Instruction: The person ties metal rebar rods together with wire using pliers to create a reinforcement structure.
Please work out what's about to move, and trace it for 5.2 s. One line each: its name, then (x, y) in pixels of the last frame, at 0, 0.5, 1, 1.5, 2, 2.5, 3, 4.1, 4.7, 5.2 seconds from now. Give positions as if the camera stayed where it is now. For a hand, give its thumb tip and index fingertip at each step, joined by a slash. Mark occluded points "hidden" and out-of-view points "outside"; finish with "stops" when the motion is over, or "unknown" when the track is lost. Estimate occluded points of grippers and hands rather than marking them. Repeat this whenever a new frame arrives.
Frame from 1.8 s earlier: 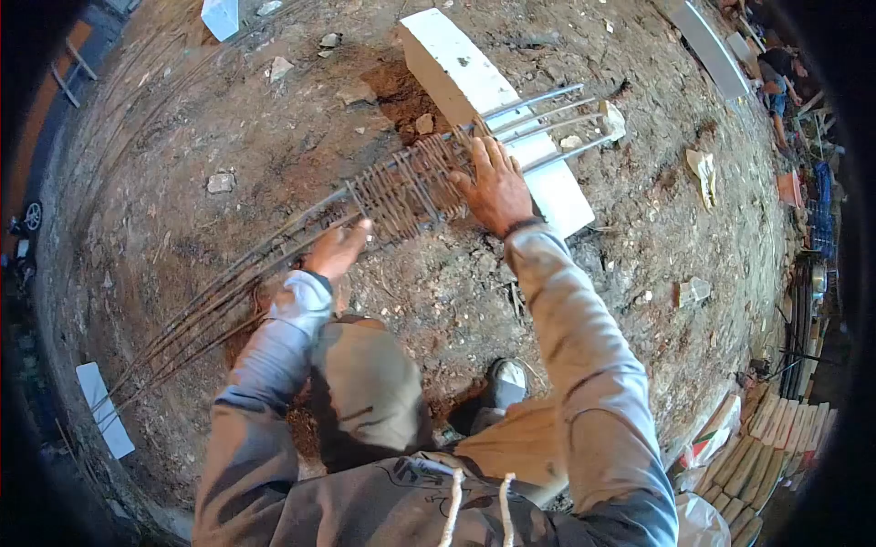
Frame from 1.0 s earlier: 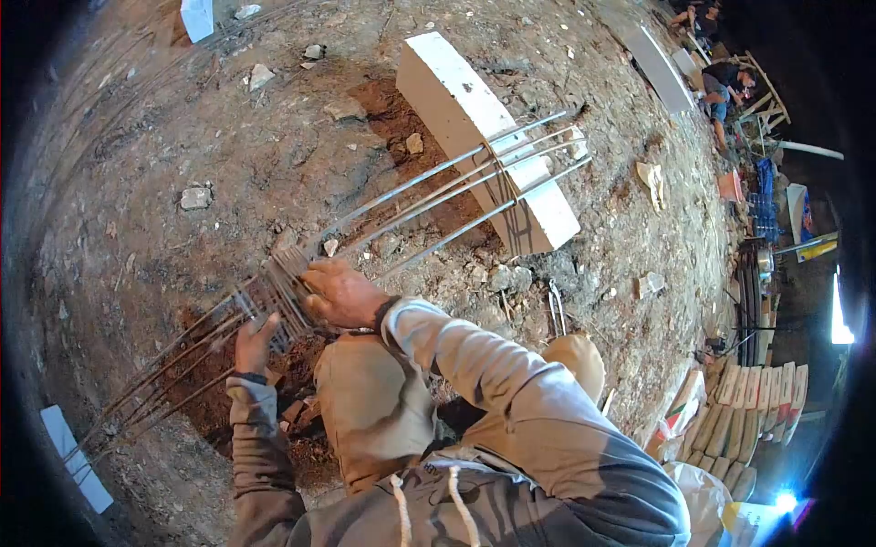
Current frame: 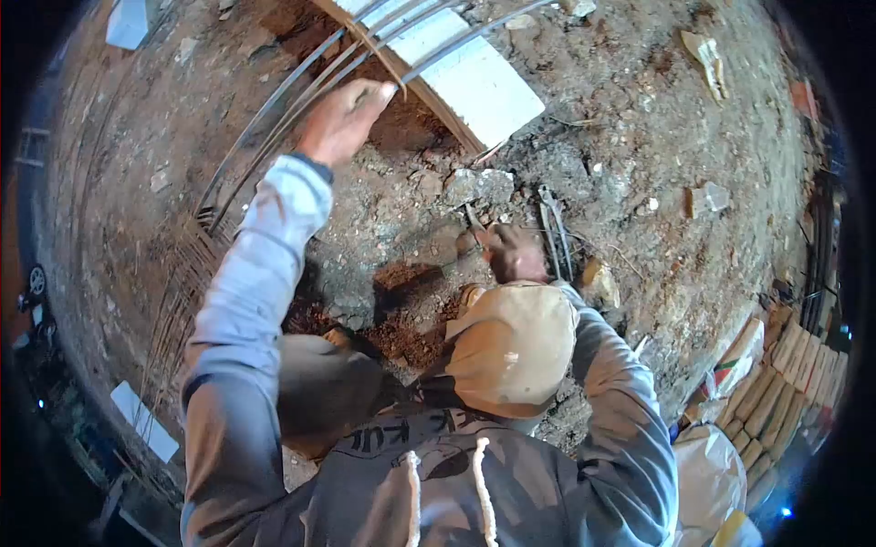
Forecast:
single rebar stirrup: (383, 62) (384, 45) (384, 42) (376, 29) (369, 24) (368, 31) (369, 37) (385, 53) (376, 38) (377, 43)
long steel rebar rods: (281, 123) (286, 121) (280, 131) (279, 128) (277, 133) (275, 141) (275, 140) (286, 142) (280, 139) (276, 142)
thin tie wire: (475, 226) (495, 216) (533, 199) (454, 104) (418, 69) (404, 70) (398, 84) (407, 97) stops
left hand: (386, 90)/(376, 95) (415, 67)/(408, 79) (410, 70)/(404, 80) (410, 64)/(404, 75) (397, 56)/(384, 40) (395, 65)/(400, 62) (398, 80)/(384, 73) (404, 91)/(399, 95) (400, 98)/(398, 80) (379, 125)/(400, 89)
right hand: (491, 257)/(484, 238) (527, 209)/(513, 199) (525, 152)/(505, 135) (459, 107)/(453, 98) (418, 69)/(407, 63) (422, 77)/(422, 74) (419, 74)/(427, 75) (420, 101)/(433, 93) (421, 92)/(429, 97) (413, 84)/(431, 101)

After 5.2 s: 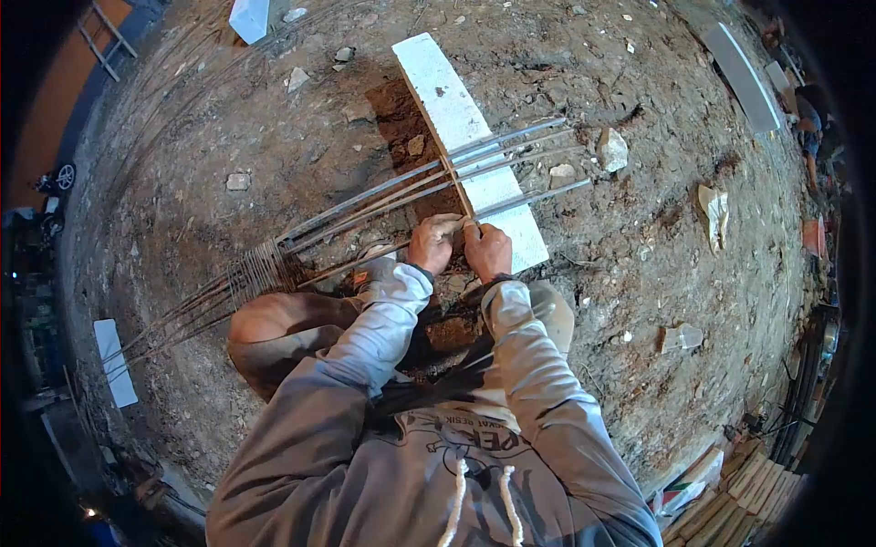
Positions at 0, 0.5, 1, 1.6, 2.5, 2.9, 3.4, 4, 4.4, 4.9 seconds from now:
long steel rebar rods: (363, 216) (363, 219) (360, 218) (363, 217) (388, 211) (379, 215) (361, 217) stops
steel pliers: hidden hidden hidden hidden (539, 335) (563, 335) (500, 258) (497, 253) (492, 256) (484, 270)
thin tie wire: (463, 226) (467, 225) (469, 228) (468, 226) (463, 338) (473, 317) (473, 296) (474, 306) (481, 305) (480, 264)
left hand: (440, 240)/(461, 220) (457, 221)/(457, 219) (469, 220)/(462, 218) (471, 217)/(463, 220) (465, 217)/(468, 229) (473, 224)/(477, 231) (467, 229)/(471, 233) (466, 233)/(472, 237) (468, 234)/(470, 245) (487, 233)/(489, 248)
right hand: (471, 222)/(477, 234) (474, 222)/(479, 231) (463, 243)/(465, 243) (470, 247)/(475, 247) (537, 365)/(549, 356) (559, 352)/(563, 350) (519, 295)/(520, 270) (521, 293)/(509, 249) (507, 291)/(509, 269) (462, 317)/(475, 312)

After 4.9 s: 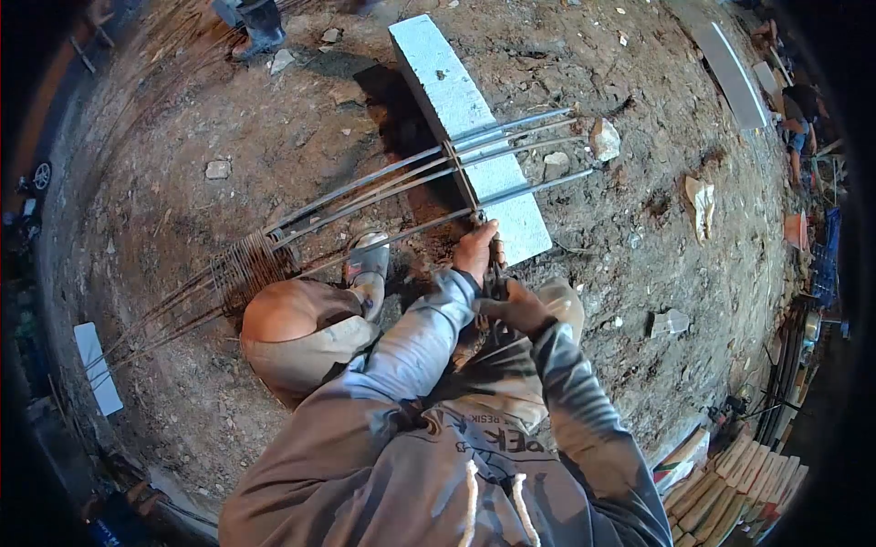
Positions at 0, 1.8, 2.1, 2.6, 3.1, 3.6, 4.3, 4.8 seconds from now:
steel pliers: (493, 260) (503, 265) (498, 262) (491, 274) (499, 270) (498, 265) (512, 249) (525, 234)
thin tie wire: (485, 253) hidden hidden hidden hidden hidden (488, 309) (492, 313)
left hand: (492, 221)/(494, 236) (487, 217)/(501, 234) (478, 217)/(497, 231) (476, 231)/(461, 236) (483, 226)/(477, 236) (487, 220)/(487, 236) (500, 229)/(490, 232) (482, 219)/(482, 228)
right hand: (473, 308)/(482, 302) (503, 298)/(498, 308) (493, 305)/(509, 296) (492, 299)/(478, 312) (506, 290)/(498, 306) (503, 300)/(500, 305) (493, 298)/(487, 282) (518, 265)/(542, 239)

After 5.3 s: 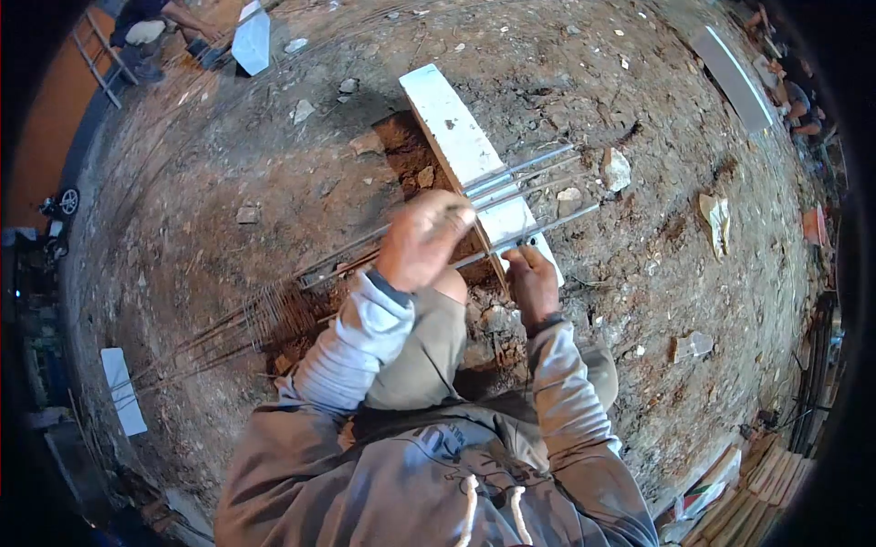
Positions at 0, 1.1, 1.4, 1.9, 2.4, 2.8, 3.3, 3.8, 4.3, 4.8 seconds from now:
single rebar stirrup: (485, 243) (469, 225) (470, 226) (473, 225) (477, 224) (479, 223) (478, 224) (475, 223) stops
long steel rebar rods: (356, 257) (366, 238) (367, 237) (360, 241) (331, 252) stops
thin tie wire: hidden hidden hidden hidden hidden (517, 236) (475, 217) (462, 196) (463, 194) (458, 187)
left hand: (464, 211)/(466, 208) (440, 210)/(430, 210) (442, 217)/(433, 212) (448, 222)/(434, 215) (465, 182)/(448, 203) (466, 188)/(451, 204) (462, 189)/(453, 192) (459, 189)/(459, 188) (460, 188)/(459, 186) (444, 173)/(453, 180)
right hand: (510, 251)/(505, 256) (463, 203)/(469, 209) (464, 203)/(474, 209) (465, 205)/(478, 212) (468, 208)/(479, 217) (524, 216)/(525, 202) (485, 213)/(478, 200) (465, 199)/(470, 201) (466, 199)/(472, 201) (463, 198)/(473, 194)

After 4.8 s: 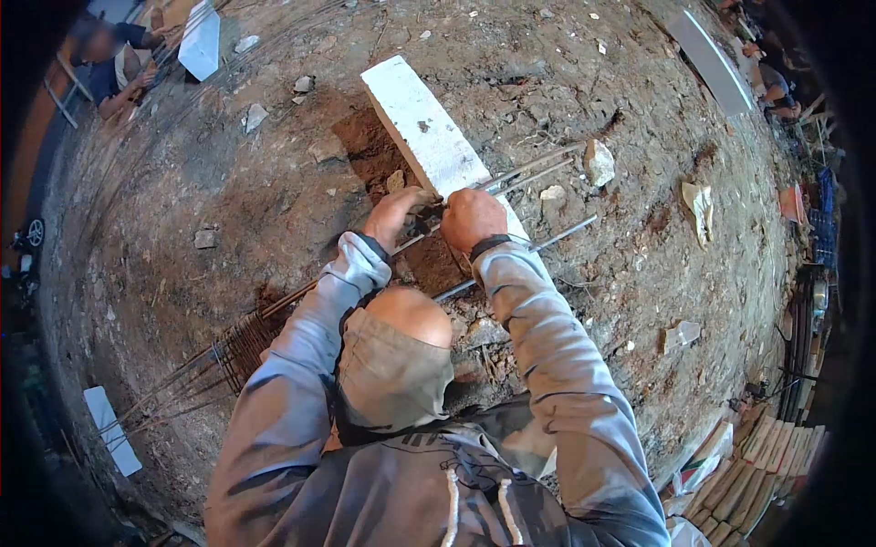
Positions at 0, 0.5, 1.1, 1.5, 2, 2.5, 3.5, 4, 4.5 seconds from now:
long steel rebar rods: (304, 293) (404, 247) (533, 175) (312, 294) (307, 290) (308, 287) (318, 282) stops
steel pliers: (530, 277) (530, 277) (530, 277) (530, 277) (530, 277) (530, 277) (530, 277) (530, 277) (536, 312)
thin tie wire: (441, 205) (438, 206) (445, 207) (437, 211) (440, 210) (439, 210) (438, 208) (419, 201) (427, 197)
left hand: (424, 191)/(434, 196) (441, 223)/(442, 202) (426, 233)/(439, 203) (424, 217)/(419, 193) (426, 201)/(416, 184) (428, 203)/(427, 201) (431, 204)/(430, 198) (434, 207)/(427, 186) (433, 204)/(431, 194)
right hand: (447, 218)/(458, 211) (447, 214)/(458, 208) (459, 216)/(463, 212) (453, 216)/(456, 217) (453, 214)/(453, 215) (448, 217)/(453, 221) (449, 221)/(455, 223) (432, 198)/(431, 197) (450, 195)/(454, 191)

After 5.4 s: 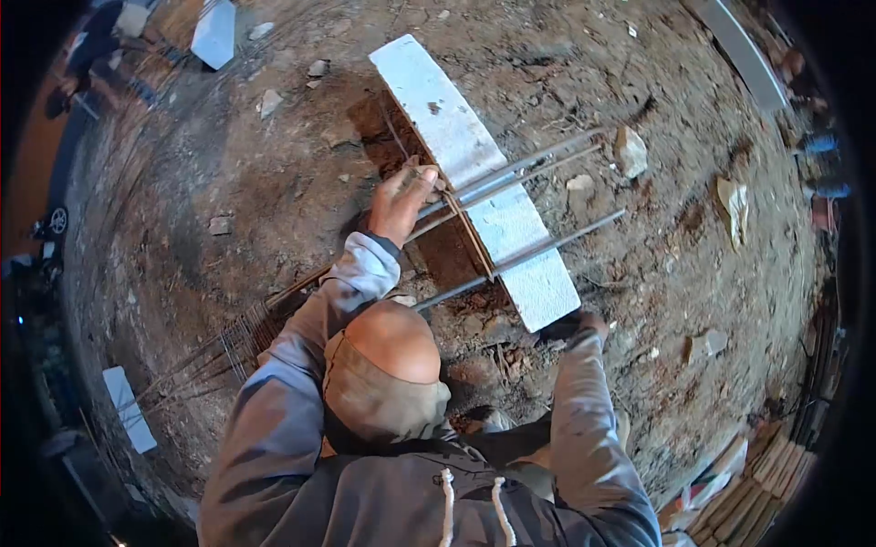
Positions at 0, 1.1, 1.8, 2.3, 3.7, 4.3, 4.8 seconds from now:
steel pliers: (558, 330) (465, 147) (437, 131) (454, 172) (469, 155) (490, 135) hidden
thin tie wire: (394, 130) (388, 106) (396, 112) (427, 189) hidden (605, 57) hidden
left hand: (430, 173)/(436, 173) (420, 174)/(429, 176) (420, 171)/(430, 174) (422, 174)/(433, 170) (497, 195)/(492, 155) (514, 162)/(501, 119) (511, 152)/(500, 134)
right hand: (580, 318)/(586, 323) (495, 138)/(488, 122) (452, 129)/(454, 123) (498, 161)/(507, 147) (507, 142)/(511, 132) (514, 121)/(512, 99) (498, 135)/(515, 124)

